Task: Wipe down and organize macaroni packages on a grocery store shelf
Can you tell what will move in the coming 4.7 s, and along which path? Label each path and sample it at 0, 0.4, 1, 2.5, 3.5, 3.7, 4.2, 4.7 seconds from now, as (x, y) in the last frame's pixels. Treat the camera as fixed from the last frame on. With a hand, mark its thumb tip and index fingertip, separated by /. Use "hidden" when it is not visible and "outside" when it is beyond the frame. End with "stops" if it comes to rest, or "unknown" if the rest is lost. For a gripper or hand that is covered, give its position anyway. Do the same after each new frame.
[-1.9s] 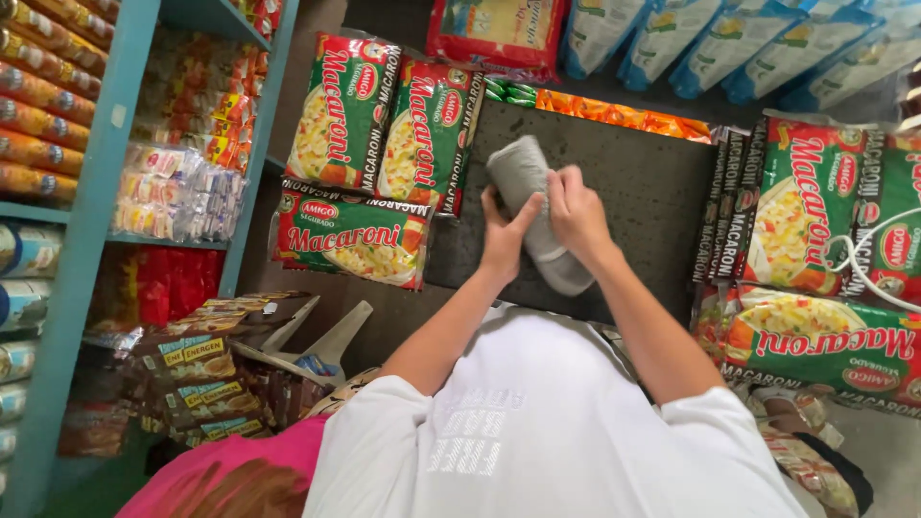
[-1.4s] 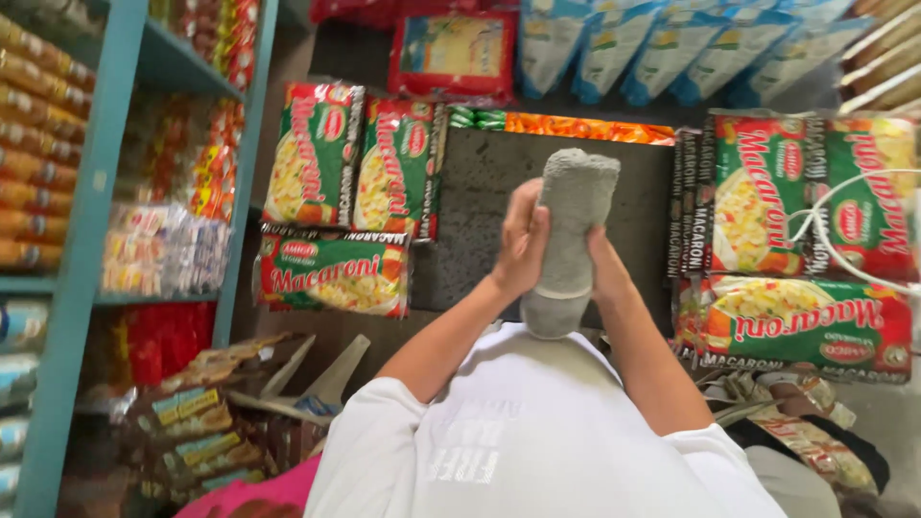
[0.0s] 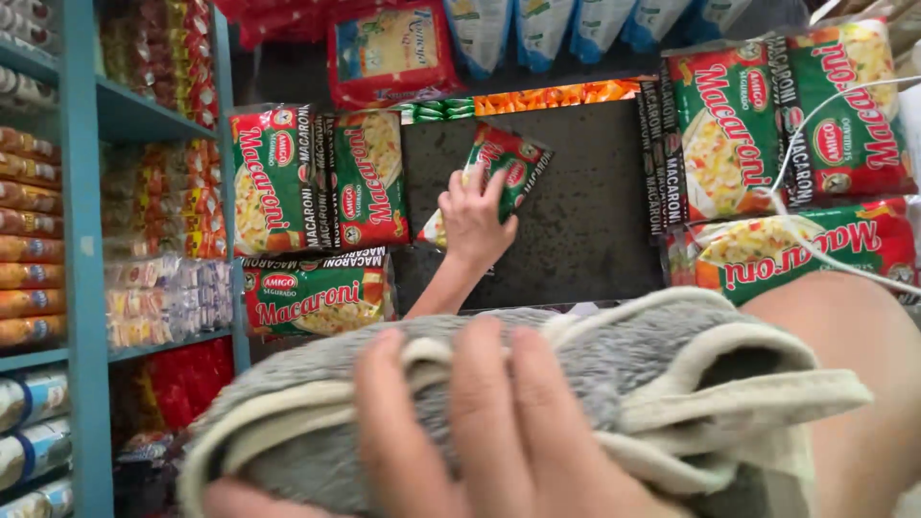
gray folded cleaning cloth: (504, 410) (500, 153) (497, 164) (546, 149) (514, 187) (517, 181) (514, 182) (521, 168)
small green and red macaroni pack: (489, 184) (477, 207) (470, 200) (472, 191) (464, 216) stops
left hand: (510, 217)/(501, 170) (519, 241)/(498, 201) (493, 271)/(484, 240) (481, 278)/(476, 258) (478, 281)/(476, 270) (477, 280)/(472, 268) (475, 277)/(471, 276) (474, 276)/(472, 281)
right hand: (307, 456)/(205, 462) (525, 220)/(495, 141) (483, 175)/(469, 118) (521, 156)/(530, 107) (493, 194)/(490, 138) (500, 180)/(501, 119) (494, 184)/(499, 124) (499, 168)/(506, 112)

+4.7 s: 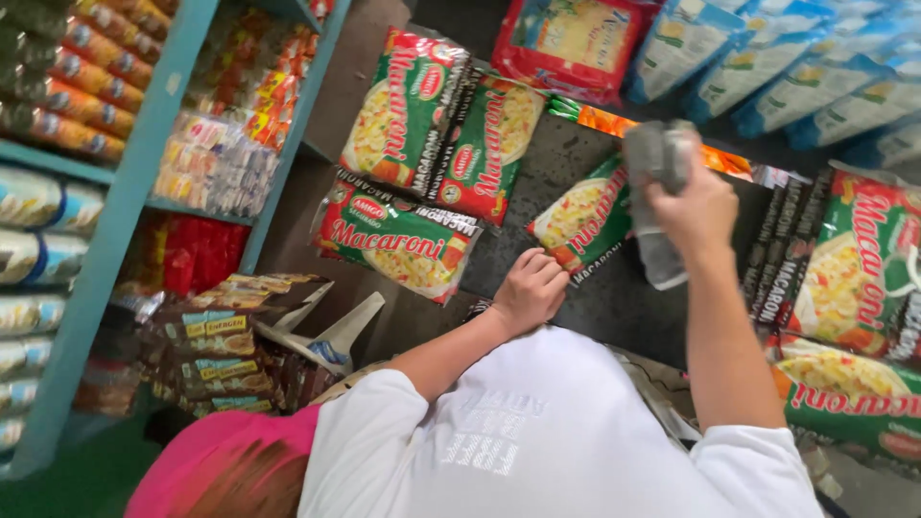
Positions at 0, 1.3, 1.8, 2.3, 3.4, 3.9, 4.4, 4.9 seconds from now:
gray folded cleaning cloth: (658, 201) (704, 254) (704, 251) (674, 236) (674, 275) (664, 309) (665, 316) (731, 339)
small green and red macaroni pack: (590, 217) (628, 199) (677, 154) (614, 182) (623, 184) (622, 177) (697, 215) (716, 229)
left hand: (566, 282)/(560, 285) (609, 288)/(613, 272) (642, 205)/(636, 212) (591, 250)/(589, 211) (603, 254)/(606, 203) (648, 204)/(652, 154) (714, 196)/(689, 146) (713, 243)/(716, 189)
right hand: (637, 192)/(672, 143) (702, 231)/(766, 203) (704, 228)/(765, 204) (663, 228)/(722, 186) (670, 265)/(715, 223) (643, 331)/(683, 281) (648, 341)/(680, 295) (700, 370)/(749, 314)

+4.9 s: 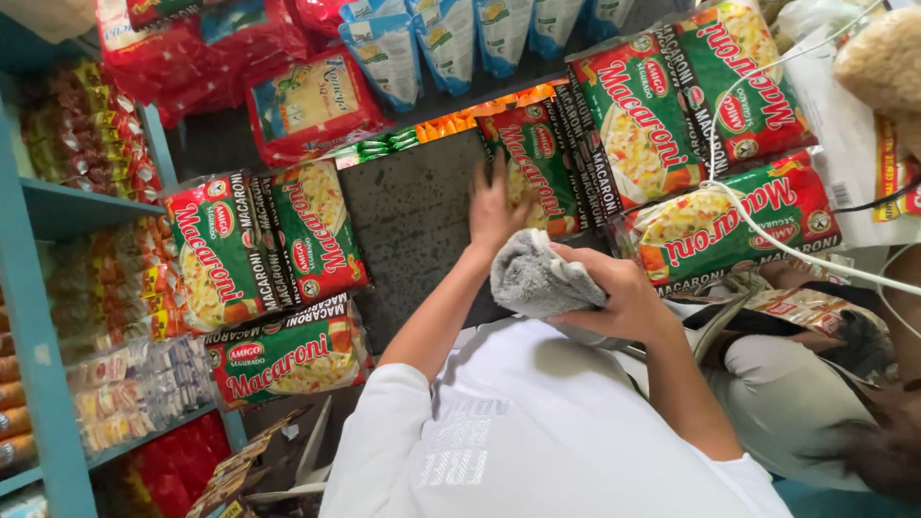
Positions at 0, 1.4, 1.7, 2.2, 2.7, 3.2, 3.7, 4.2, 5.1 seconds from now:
gray folded cleaning cloth: (550, 281) (485, 298) (485, 299) (521, 278) (403, 287) (396, 198) (404, 176) (393, 198) (399, 197)
small green and red macaroni pack: (222, 250) (221, 252) (230, 252) (361, 216) (392, 213) (399, 241) (398, 231) stops
left hand: (531, 189)/(499, 148) (240, 248)/(162, 258) (236, 250)/(194, 276) (345, 233)/(325, 224) (440, 293)/(427, 275) (432, 309)/(436, 285) (427, 307)/(427, 281) (404, 306)/(408, 293) (397, 296)/(401, 292)
right hand: (548, 321)/(547, 253) (501, 327)/(490, 271) (494, 327)/(480, 275) (508, 290)/(519, 222) (416, 314)/(390, 261) (386, 208)/(368, 157) (392, 188)/(387, 149) (379, 216)/(366, 163) (390, 194)/(392, 145)

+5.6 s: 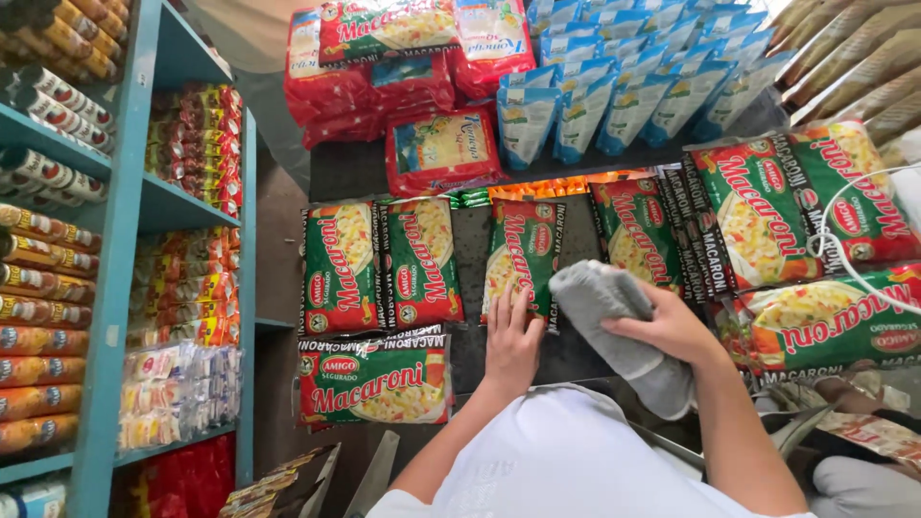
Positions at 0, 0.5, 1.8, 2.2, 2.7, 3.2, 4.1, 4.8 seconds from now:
gray folded cleaning cloth: (619, 331) (657, 306) (538, 281) (627, 354) (626, 356) (635, 367) (648, 366) (616, 363)
small green and red macaroni pack: (522, 262) (516, 240) (505, 256) (516, 255) (519, 236) (667, 238) (663, 236) (651, 232)
left hand: (547, 323)/(540, 323) (499, 302)/(490, 303) (562, 358)/(561, 321) (552, 316)/(552, 306) (539, 264)/(548, 253) (624, 202)/(646, 183) (704, 243)/(694, 202) (489, 229)/(459, 183)
right hand: (599, 336)/(597, 289) (650, 290)/(662, 271) (522, 279)/(520, 235) (603, 350)/(604, 298) (622, 379)/(615, 322) (624, 381)/(633, 332) (629, 373)/(623, 325) (600, 362)/(600, 307)

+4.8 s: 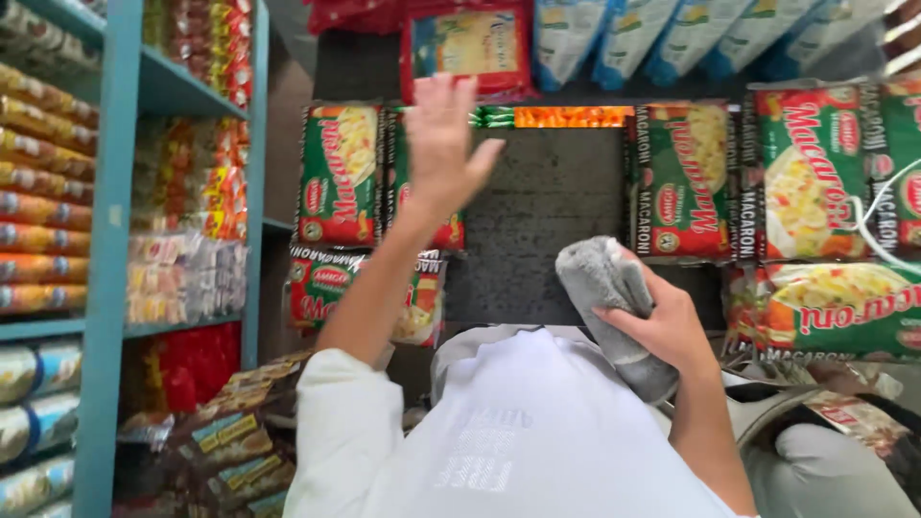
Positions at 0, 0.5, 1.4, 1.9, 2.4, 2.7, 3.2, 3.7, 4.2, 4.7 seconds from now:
gray folded cleaning cloth: (613, 314) (563, 277) (551, 254) (557, 239) (574, 205) (521, 255) (550, 234) (559, 208) (568, 174) (563, 266)
small green and red macaroni pack: (426, 194) (421, 171) (552, 216) (534, 227) (530, 227) (542, 232) (514, 225) (521, 193) (524, 190) (531, 211)
left hand: (503, 150)/(476, 89) (468, 219)/(437, 178) (511, 270)/(488, 208) (497, 229)/(487, 212) (495, 218)/(483, 217) (477, 215)/(473, 216) (477, 201)/(473, 209) (482, 204)/(476, 194) (484, 203)/(475, 196) (509, 218)/(490, 208)
right hand: (596, 310)/(609, 254) (540, 283)/(567, 220) (536, 245)/(551, 186) (537, 226)/(559, 169) (545, 206)/(573, 151) (516, 252)/(530, 187) (523, 235)/(550, 172) (536, 199)/(565, 151) (548, 168)/(588, 120) (536, 278)/(582, 215)

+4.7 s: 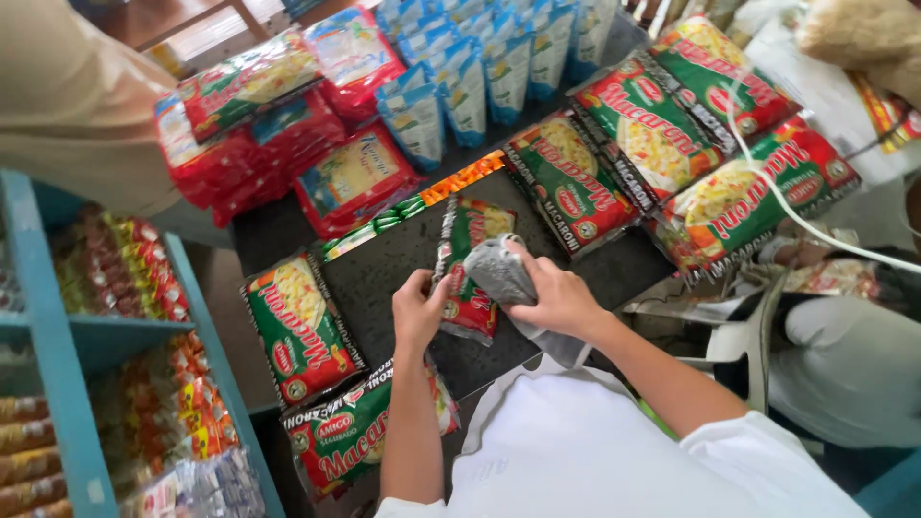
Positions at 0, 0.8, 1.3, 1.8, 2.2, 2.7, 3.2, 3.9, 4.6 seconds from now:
gray folded cleaning cloth: (521, 295) (494, 289) (483, 288) (476, 286) (501, 229) (494, 248) (508, 230) (477, 282) (469, 330)
small green and red macaroni pack: (472, 268) (479, 271) (474, 281) (469, 283) (466, 280) (461, 288) (465, 284) (461, 298) (459, 255)
left hand: (457, 283)/(438, 283) (437, 277)/(421, 280) (438, 282)/(430, 290) (428, 278)/(426, 283) (429, 279)/(424, 289) (428, 281)/(424, 289) (431, 281)/(426, 289) (429, 279)/(426, 289) (426, 264)/(418, 267)
right hand: (506, 317)/(510, 248) (488, 298)/(483, 242) (471, 285)/(472, 227) (458, 281)/(464, 222) (469, 231)/(491, 183) (459, 255)/(480, 200) (471, 234)/(503, 189) (463, 278)/(476, 224) (477, 347)/(436, 306)

